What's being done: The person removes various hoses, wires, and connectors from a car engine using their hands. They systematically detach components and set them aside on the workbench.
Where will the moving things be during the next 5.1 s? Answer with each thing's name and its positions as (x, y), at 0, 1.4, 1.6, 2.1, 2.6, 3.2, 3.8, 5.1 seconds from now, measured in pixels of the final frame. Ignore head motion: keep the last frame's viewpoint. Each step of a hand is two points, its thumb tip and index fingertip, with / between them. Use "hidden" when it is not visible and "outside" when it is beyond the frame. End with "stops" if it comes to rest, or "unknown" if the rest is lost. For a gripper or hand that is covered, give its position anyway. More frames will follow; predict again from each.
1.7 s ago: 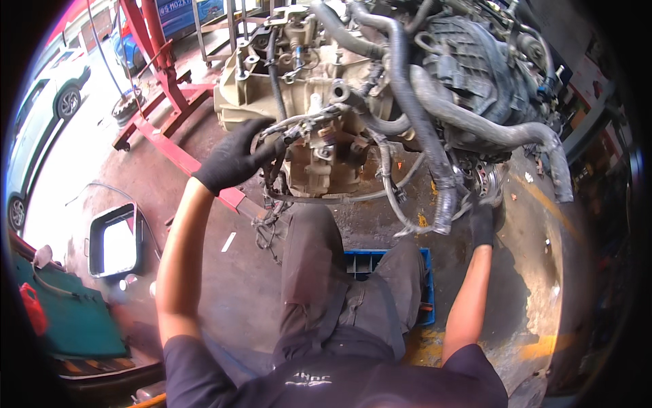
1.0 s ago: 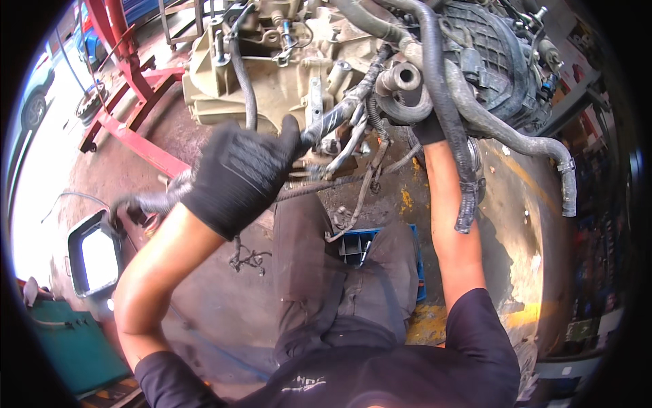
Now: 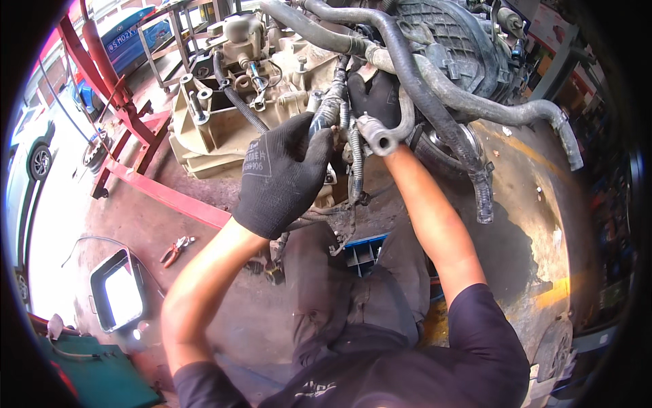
taped engine wiring harness: (328, 114) (361, 121) (352, 123) (327, 140) (338, 142) (338, 125) (350, 144) (328, 150)
left hand: (332, 132)/(323, 127) (363, 143)/(349, 119) (344, 147)/(336, 136) (337, 150)/(329, 137) (344, 146)/(336, 129) (349, 132)/(341, 116) (364, 151)/(367, 131) (328, 158)/(325, 114)
right hand: (354, 79)/(369, 59) (348, 96)/(364, 63) (365, 122)/(368, 101) (375, 165)/(384, 141) (368, 157)/(365, 135) (379, 136)/(375, 121) (389, 138)/(398, 122) (358, 168)/(364, 138)

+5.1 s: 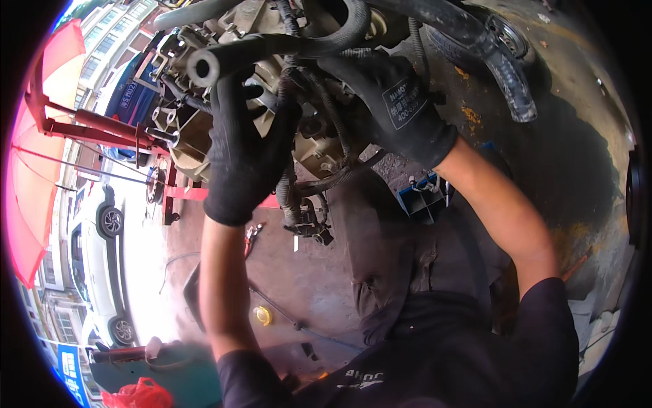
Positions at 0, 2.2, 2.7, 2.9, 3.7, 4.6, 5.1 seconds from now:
taped engine wiring harness: (289, 97) (256, 96) (283, 103) (278, 97) (383, 61) (343, 92) (329, 88)
left hand: (290, 107)/(256, 65) (230, 184)/(220, 127) (232, 171)/(234, 152) (223, 162)/(226, 156) (311, 127)/(343, 85) (306, 140)/(321, 111) (289, 144)/(299, 116)
right hand: (354, 100)/(328, 62) outside outside outside outside outside outside

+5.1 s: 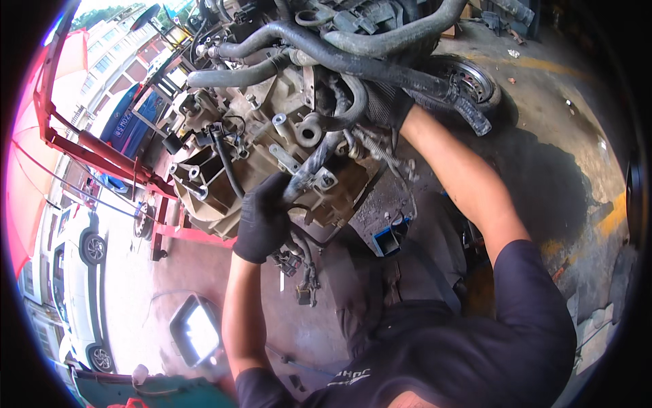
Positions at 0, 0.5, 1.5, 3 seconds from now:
taped engine wiring harness: (314, 163) (309, 167) (332, 145) (292, 170)
left hand: (285, 204)/(293, 184) (284, 205)/(291, 186) (320, 174)/(335, 149) (279, 205)/(275, 171)
right hand: (334, 85)/(323, 77) (337, 89)/(329, 72) (384, 123)/(387, 110) (372, 107)/(365, 96)

